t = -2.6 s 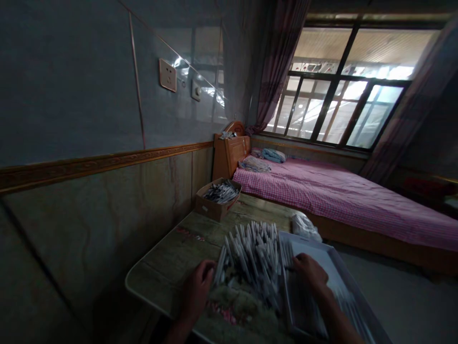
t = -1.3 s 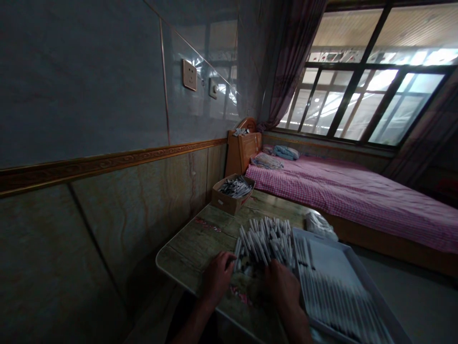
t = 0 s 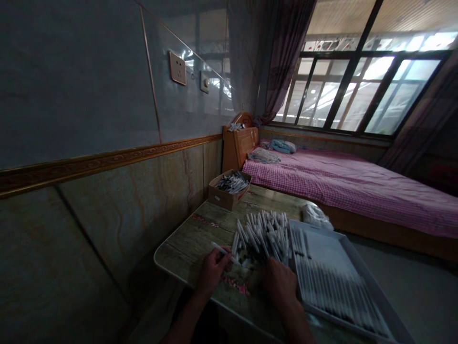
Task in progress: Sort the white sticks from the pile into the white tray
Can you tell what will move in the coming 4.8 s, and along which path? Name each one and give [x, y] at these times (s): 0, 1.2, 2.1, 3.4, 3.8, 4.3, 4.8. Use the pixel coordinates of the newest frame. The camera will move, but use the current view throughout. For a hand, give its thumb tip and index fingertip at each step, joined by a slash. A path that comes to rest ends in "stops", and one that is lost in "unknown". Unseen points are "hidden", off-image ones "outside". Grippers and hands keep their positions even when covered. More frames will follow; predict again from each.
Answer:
white pen-like stick: [224, 252] [225, 256] [233, 254] [240, 261] [239, 261] [236, 263] [237, 266]
left hand: [232, 253]/[229, 253] [221, 246]/[218, 253] [229, 253]/[228, 254] [237, 260]/[233, 258] [237, 261]/[233, 259] [237, 262]/[232, 261] [238, 264]/[235, 264]
right hand: [272, 268]/[268, 271] [259, 289]/[256, 297] [261, 273]/[255, 266] [252, 266]/[250, 262] [253, 267]/[250, 265] [252, 271]/[247, 276] [251, 273]/[246, 279]

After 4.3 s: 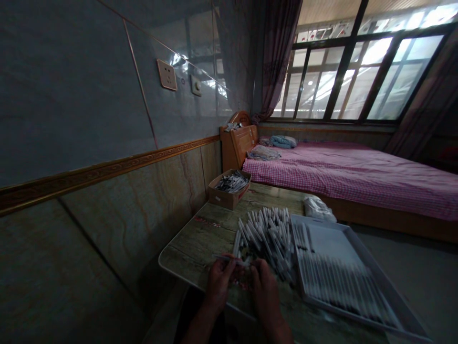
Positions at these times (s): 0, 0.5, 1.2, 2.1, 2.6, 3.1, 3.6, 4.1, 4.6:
white pen-like stick: [237, 261] [238, 264] [238, 265] [263, 258] [266, 258] [254, 263] [245, 264] [242, 265] [238, 266]
left hand: [237, 260]/[233, 259] [238, 262]/[236, 262] [239, 262]/[237, 264] [245, 264]/[246, 263] [245, 263]/[249, 261] [230, 253]/[227, 251] [229, 255]/[227, 252] [229, 257]/[228, 255] [230, 257]/[227, 250]
right hand: [253, 267]/[249, 272] [252, 270]/[249, 276] [254, 275]/[250, 285] [268, 269]/[261, 270] [272, 269]/[265, 268] [267, 274]/[262, 269] [262, 275]/[256, 270] [257, 277]/[250, 272] [253, 278]/[247, 279]

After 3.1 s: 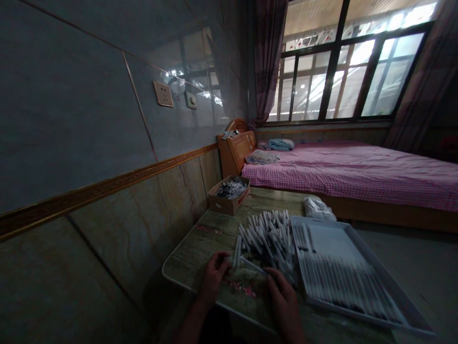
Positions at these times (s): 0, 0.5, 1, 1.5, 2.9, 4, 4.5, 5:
white pen-like stick: [253, 267] [245, 269] [242, 269] [238, 270] [313, 250] stops
right hand: [267, 276]/[262, 273] [263, 278]/[257, 274] [257, 281]/[251, 276] [254, 282]/[248, 283] [318, 240]/[316, 243] [314, 242]/[311, 242] [304, 240]/[299, 235] [270, 253]/[270, 251]

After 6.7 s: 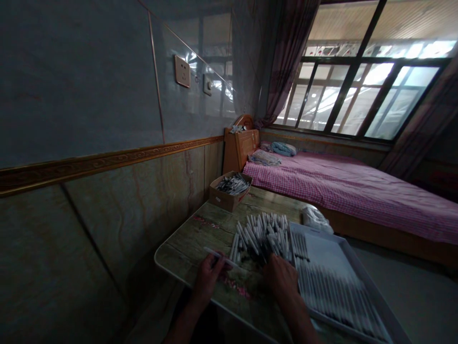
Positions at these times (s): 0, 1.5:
right hand: [274, 265]/[269, 267] [254, 282]/[246, 280]

